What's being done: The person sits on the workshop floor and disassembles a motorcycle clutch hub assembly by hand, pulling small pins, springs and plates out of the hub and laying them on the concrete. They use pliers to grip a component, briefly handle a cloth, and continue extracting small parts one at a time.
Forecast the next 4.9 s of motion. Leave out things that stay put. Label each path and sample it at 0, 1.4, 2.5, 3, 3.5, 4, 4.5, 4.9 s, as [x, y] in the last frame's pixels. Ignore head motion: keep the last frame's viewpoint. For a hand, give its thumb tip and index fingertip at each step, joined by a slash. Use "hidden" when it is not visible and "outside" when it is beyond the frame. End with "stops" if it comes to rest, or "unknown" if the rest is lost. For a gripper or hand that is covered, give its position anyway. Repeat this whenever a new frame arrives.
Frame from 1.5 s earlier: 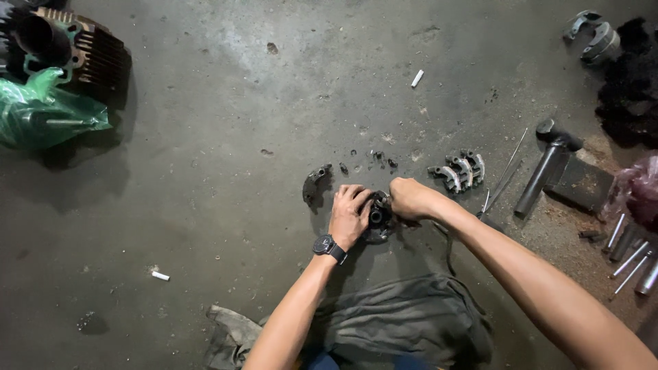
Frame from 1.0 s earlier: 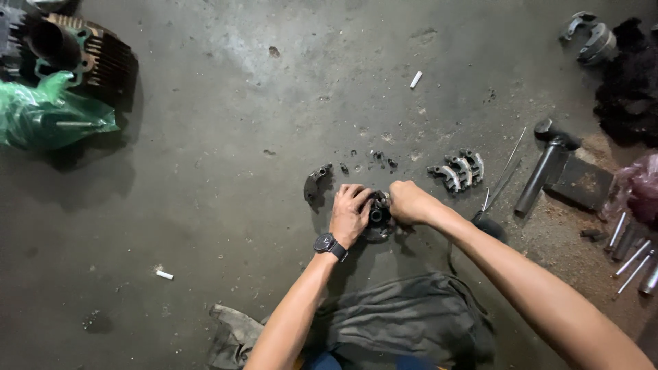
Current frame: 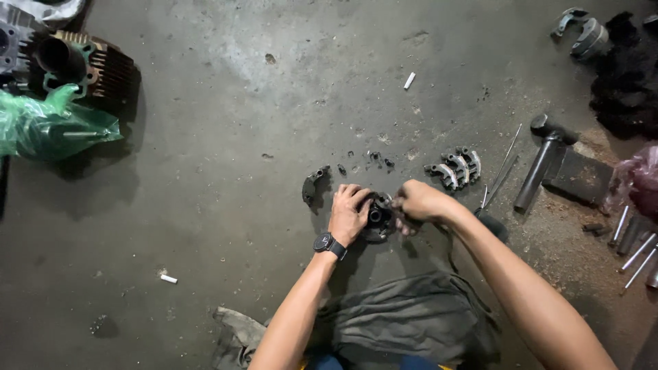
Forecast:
metal pliers: [397, 211] [444, 175] [384, 194] [388, 196] [388, 199] [399, 205] [421, 193] [419, 195]
left hand: [369, 203]/[370, 192] [345, 149]/[349, 148] [365, 182]/[365, 176] [378, 188]/[376, 183] [384, 194]/[381, 187] [361, 224]/[360, 218] [367, 204]/[363, 197] [377, 187]/[374, 183]
right hand: [395, 201]/[395, 213] [426, 173]/[420, 172] [386, 200]/[383, 215] [391, 200]/[390, 208] [392, 201]/[391, 213] [400, 210]/[396, 220] [417, 200]/[410, 202] [415, 202]/[408, 208]

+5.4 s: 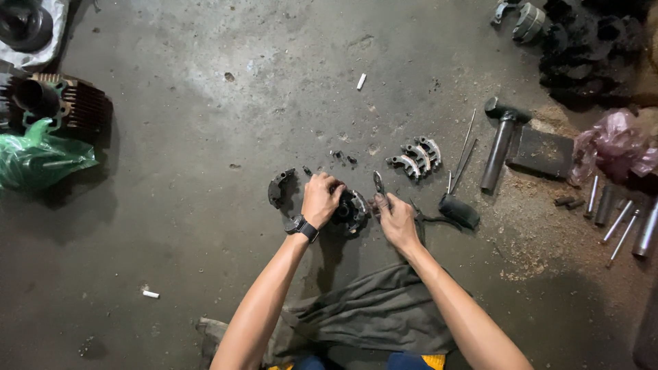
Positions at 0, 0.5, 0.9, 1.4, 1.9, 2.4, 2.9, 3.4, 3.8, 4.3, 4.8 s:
metal pliers: [380, 189] [364, 210] [361, 211] [363, 206] [364, 206] [363, 204] [362, 205] [349, 194] [378, 153] [379, 176] [345, 219]
small dark clutch spring: [307, 171] [307, 171] [307, 171] [307, 171] [307, 171] [307, 171] [307, 171] [307, 171] [307, 171] [320, 172] [330, 208]
left hand: [343, 187]/[340, 186] [338, 198]/[340, 187] [339, 198]/[341, 187] [338, 198]/[339, 187] [337, 198]/[340, 187] [338, 196]/[340, 187] [337, 197]/[340, 187] [350, 238]/[324, 197] [333, 201]/[331, 172] [320, 179]/[318, 173] [326, 208]/[328, 198]
right hand: [377, 196]/[381, 205] [367, 199]/[364, 206] [360, 199]/[358, 211] [359, 194]/[359, 208] [360, 193]/[362, 207] [358, 194]/[364, 207] [358, 195]/[363, 208] [357, 185]/[358, 189] [373, 165]/[372, 163] [378, 188]/[371, 189] [347, 228]/[343, 235]

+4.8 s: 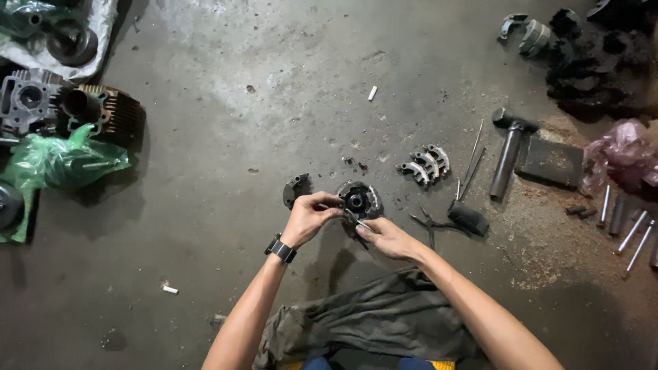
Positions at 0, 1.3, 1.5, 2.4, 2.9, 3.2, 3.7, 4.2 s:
metal pliers: [356, 221] [365, 230] [390, 215] [382, 217] [396, 199] [402, 203] [358, 227] [359, 228]
small dark clutch spring: [349, 161] [349, 161] [349, 161] [349, 161] [345, 165] [342, 168] [345, 212] [348, 218]
left hand: [337, 209]/[340, 199] [344, 220]/[346, 211] [344, 216]/[343, 212] [362, 219]/[361, 211] [346, 161]/[349, 155] [338, 174]/[340, 166] [341, 217]/[344, 208] [349, 225]/[353, 217]
right hand: [358, 229]/[354, 236] [365, 239]/[366, 249] [386, 223]/[380, 233] [377, 223]/[376, 234] [387, 206]/[389, 212] [392, 204]/[391, 209] [357, 234]/[353, 239] [354, 240]/[356, 235]

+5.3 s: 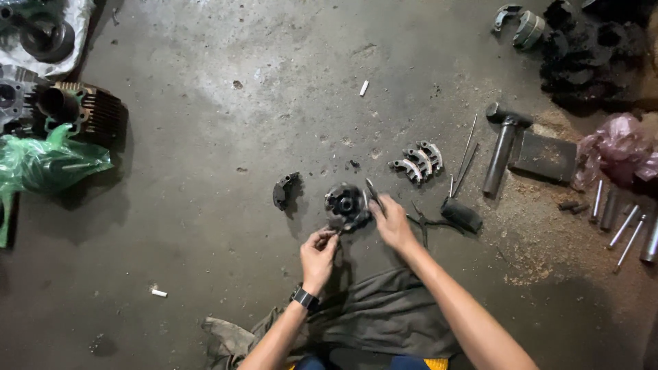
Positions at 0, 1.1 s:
metal pliers: [374, 196] [372, 214]
left hand: [332, 236]/[331, 233] [351, 210]/[349, 204]
right hand: [370, 207]/[373, 203] [369, 221]/[363, 227]

